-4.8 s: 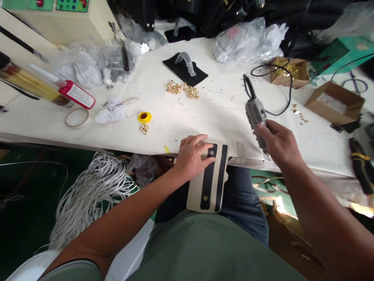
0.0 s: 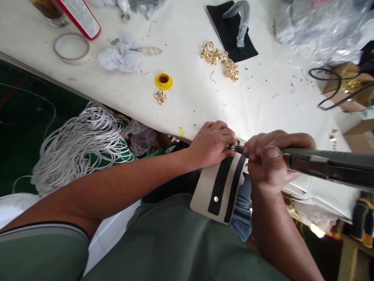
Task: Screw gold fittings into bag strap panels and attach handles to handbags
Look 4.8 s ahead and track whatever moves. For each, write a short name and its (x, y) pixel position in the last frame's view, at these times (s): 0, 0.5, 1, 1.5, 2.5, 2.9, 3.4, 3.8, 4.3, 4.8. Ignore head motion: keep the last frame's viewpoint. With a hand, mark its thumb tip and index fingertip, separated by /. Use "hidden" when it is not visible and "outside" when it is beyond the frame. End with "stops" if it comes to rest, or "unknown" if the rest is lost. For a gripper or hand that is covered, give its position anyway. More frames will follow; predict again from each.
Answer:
grey electric screwdriver: (310, 162) (313, 156) (329, 157) outside (281, 150) stops
beige and black bag panel with handle: (219, 186) (220, 186) (221, 189) (225, 190) (250, 215) (305, 274) (332, 271) (340, 279) outside outside
left hand: (236, 154)/(235, 147) (235, 152)/(234, 147) (234, 154)/(233, 148) (234, 153)/(234, 147) (234, 157)/(236, 139) (235, 177)/(231, 166) (253, 200)/(248, 182) (259, 196)/(254, 179) (258, 195)/(251, 187) (269, 203)/(261, 192)
right hand: (264, 146)/(275, 150) (264, 141)/(273, 148) (267, 141)/(274, 149) (308, 143)/(299, 145) (242, 195)/(239, 184) (222, 237)/(219, 225) (269, 200)/(269, 194) (279, 199)/(275, 196) (273, 201)/(263, 197) (282, 204)/(277, 193)

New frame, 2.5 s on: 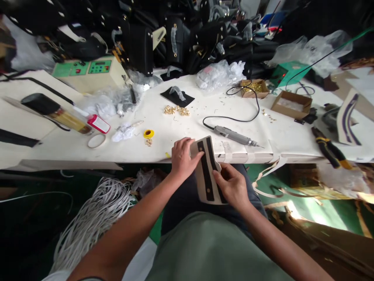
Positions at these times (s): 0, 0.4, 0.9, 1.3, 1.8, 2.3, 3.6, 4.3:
beige and black bag panel with handle: (207, 172) (196, 160) (213, 159) (215, 159) (215, 166) (217, 165) (222, 184) (273, 195)
left hand: (201, 153)/(196, 142) (191, 156)/(197, 157) (205, 163)/(209, 160) (207, 159)/(212, 156) (208, 160)/(213, 162) (211, 159)/(217, 161) (216, 160)/(209, 153) (245, 160)/(228, 150)
right hand: (214, 171)/(213, 167) (197, 191)/(191, 183) (212, 158)/(215, 157) (217, 155)/(214, 155) (217, 159)/(212, 160) (219, 156)/(218, 154) (231, 153)/(219, 153) (259, 168)/(240, 170)

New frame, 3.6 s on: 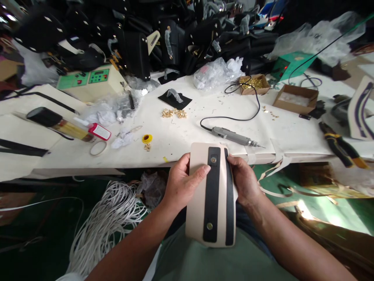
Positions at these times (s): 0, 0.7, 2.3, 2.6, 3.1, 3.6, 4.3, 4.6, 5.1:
beige and black bag panel with handle: (212, 195) (265, 209) (336, 91) hidden hidden hidden hidden hidden hidden
beige and black bag panel with handle: (175, 99) (175, 99) (175, 99) (175, 99) (172, 93) (158, 172) (146, 191) (143, 190) (149, 182)
small gold fitting: hidden hidden hidden hidden hidden hidden (147, 152) (142, 155) (140, 174)
left hand: (210, 167)/(204, 158) (238, 166)/(223, 154) (211, 143)/(212, 149) (211, 149)/(211, 154) (212, 151)/(214, 152) (141, 164)/(150, 162) (130, 195)/(137, 190) (131, 194)/(136, 186) (137, 183)/(144, 180)
right hand: (226, 157)/(215, 158) (256, 173)/(237, 175) (245, 98)/(251, 104) (181, 99)/(183, 98) (170, 87)/(173, 90) (163, 189)/(169, 187) (143, 154)/(148, 153) (142, 154)/(150, 153) (138, 179)/(144, 175)

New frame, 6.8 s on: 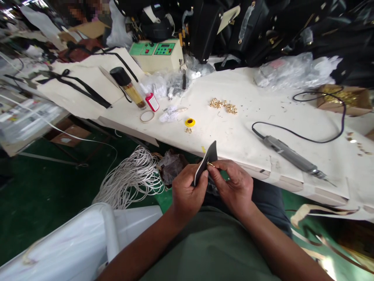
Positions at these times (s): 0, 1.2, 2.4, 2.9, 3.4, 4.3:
beige and black bag panel with handle: (206, 165) (214, 177) (207, 170) (207, 171) (206, 171) (210, 164)
left hand: (206, 173)/(210, 170) (209, 158)/(201, 144) (215, 148)/(212, 144) (214, 148)/(213, 144) (213, 148)/(214, 133) (215, 146)/(214, 143)
right hand: (211, 168)/(211, 169) (217, 159)/(217, 162) (220, 149)/(220, 150) (220, 147)/(221, 149) (220, 148)/(221, 149) (287, 134)/(285, 134)

